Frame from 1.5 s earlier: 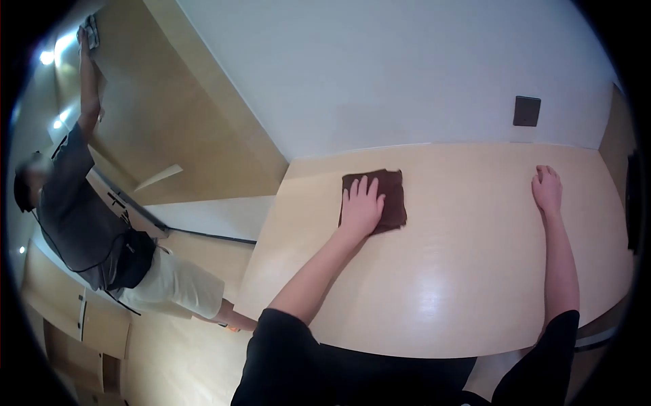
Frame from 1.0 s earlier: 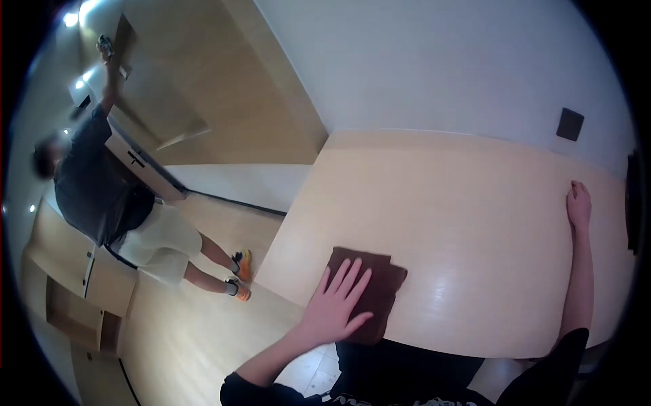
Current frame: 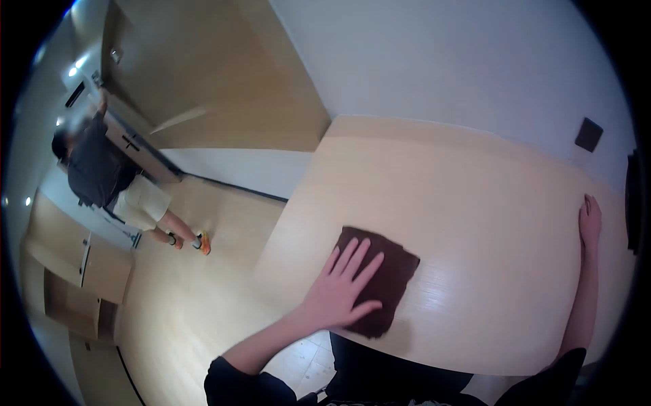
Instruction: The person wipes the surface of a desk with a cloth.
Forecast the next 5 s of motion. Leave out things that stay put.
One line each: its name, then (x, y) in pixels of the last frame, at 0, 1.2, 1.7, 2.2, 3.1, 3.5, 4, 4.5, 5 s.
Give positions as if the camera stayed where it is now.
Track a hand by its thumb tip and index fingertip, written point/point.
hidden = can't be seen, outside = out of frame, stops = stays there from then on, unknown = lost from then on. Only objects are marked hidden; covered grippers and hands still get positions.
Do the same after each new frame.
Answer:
brown cloth: (372, 281) (421, 164) (370, 283) (357, 264) (382, 136) (376, 164) (307, 278) (296, 274) (339, 180)
left hand: (379, 303)/(380, 254) (435, 169)/(421, 140) (376, 300)/(380, 257) (368, 276)/(369, 235) (397, 134)/(379, 116) (390, 165)/(378, 140) (315, 290)/(313, 252) (307, 280)/(304, 244) (351, 179)/(344, 153)

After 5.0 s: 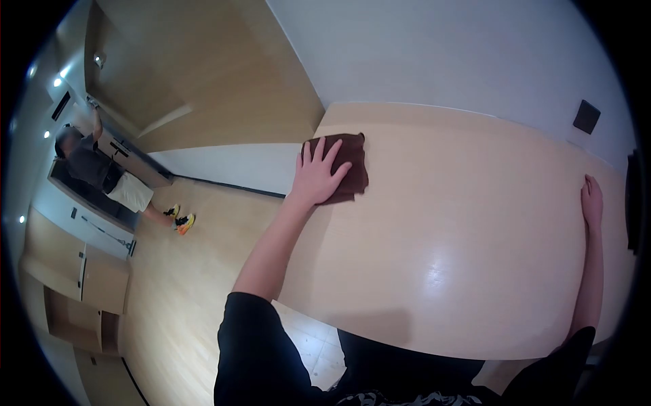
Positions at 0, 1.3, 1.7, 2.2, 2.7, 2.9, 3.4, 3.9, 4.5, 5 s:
brown cloth: (334, 168) (349, 215) (336, 298) (360, 249) (392, 132) (391, 125) (395, 159) (375, 307) (385, 299) (446, 189)
left hand: (346, 166)/(337, 141) (362, 223)/(364, 189) (346, 325)/(352, 290) (376, 261)/(377, 216) (408, 132)/(398, 109) (408, 123)/(397, 104) (413, 163)/(403, 132) (392, 328)/(393, 282) (409, 314)/(414, 268) (470, 194)/(459, 156)
right hand: (588, 185)/(588, 175) (585, 185)/(587, 176) (586, 182)/(586, 174) (586, 184)/(587, 175) (587, 185)/(588, 177) (586, 186)/(587, 178) (585, 184)/(587, 176) (585, 183)/(586, 174) (588, 182)/(588, 174) (597, 202)/(599, 192)

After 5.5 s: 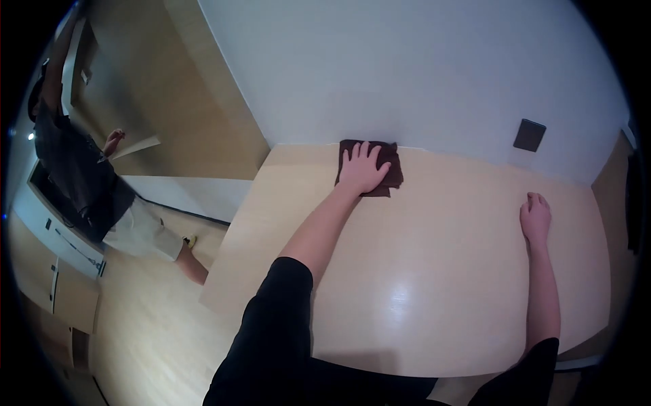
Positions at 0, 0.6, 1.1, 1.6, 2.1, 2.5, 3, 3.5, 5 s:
brown cloth: (369, 167) (353, 266) (348, 335) (371, 310) (405, 181) (408, 170) (403, 232) (376, 350) (435, 177)
left hand: (388, 165)/(375, 144) (371, 278)/(370, 238) (365, 373)/(366, 331) (383, 323)/(396, 281) (423, 177)/(413, 154) (420, 162)/(414, 149) (425, 241)/(422, 205) (392, 376)/(400, 342) (449, 175)/(441, 154)

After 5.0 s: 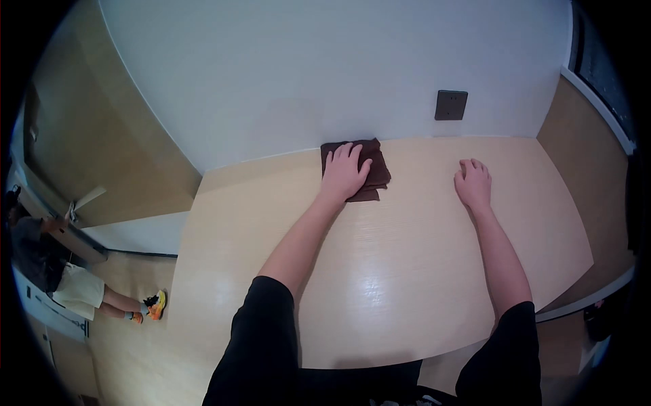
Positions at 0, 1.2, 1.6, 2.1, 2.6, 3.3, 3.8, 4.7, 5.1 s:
brown cloth: (354, 170) (337, 172) (340, 192) (367, 333) (365, 188) (361, 179) (402, 334) (380, 175) (371, 158)
left hand: (368, 164)/(356, 145) (251, 224)/(248, 233) (255, 213)/(253, 219) (262, 215)/(259, 220) (272, 222)/(262, 203) (279, 221)/(269, 200) stops
right hand: (462, 172)/(464, 164) (315, 165)/(316, 153) (313, 191)/(316, 171) (342, 346)/(335, 310) (336, 187)/(342, 166) (335, 182)/(336, 160) (376, 356)/(374, 320) (353, 170)/(358, 150) (344, 152)/(352, 135)

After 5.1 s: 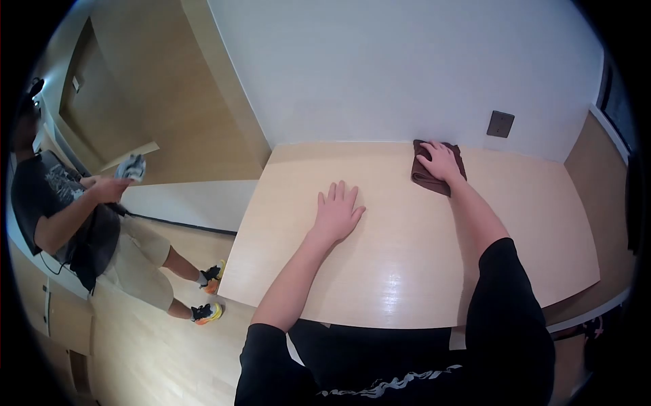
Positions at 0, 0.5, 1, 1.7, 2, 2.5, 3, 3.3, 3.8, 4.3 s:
brown cloth: (438, 166) (436, 202) (481, 300) (470, 185) (460, 167) (459, 207) (460, 306) (458, 256) (439, 170) (439, 213)
right hand: (419, 158)/(424, 144) (418, 200)/(421, 178) (461, 321)/(463, 292) (455, 173)/(460, 159) (449, 153)/(459, 144) (443, 200)/(447, 180) (440, 325)/(445, 288) (442, 258)/(441, 227) (422, 162)/(429, 147) (420, 217)/(422, 189)

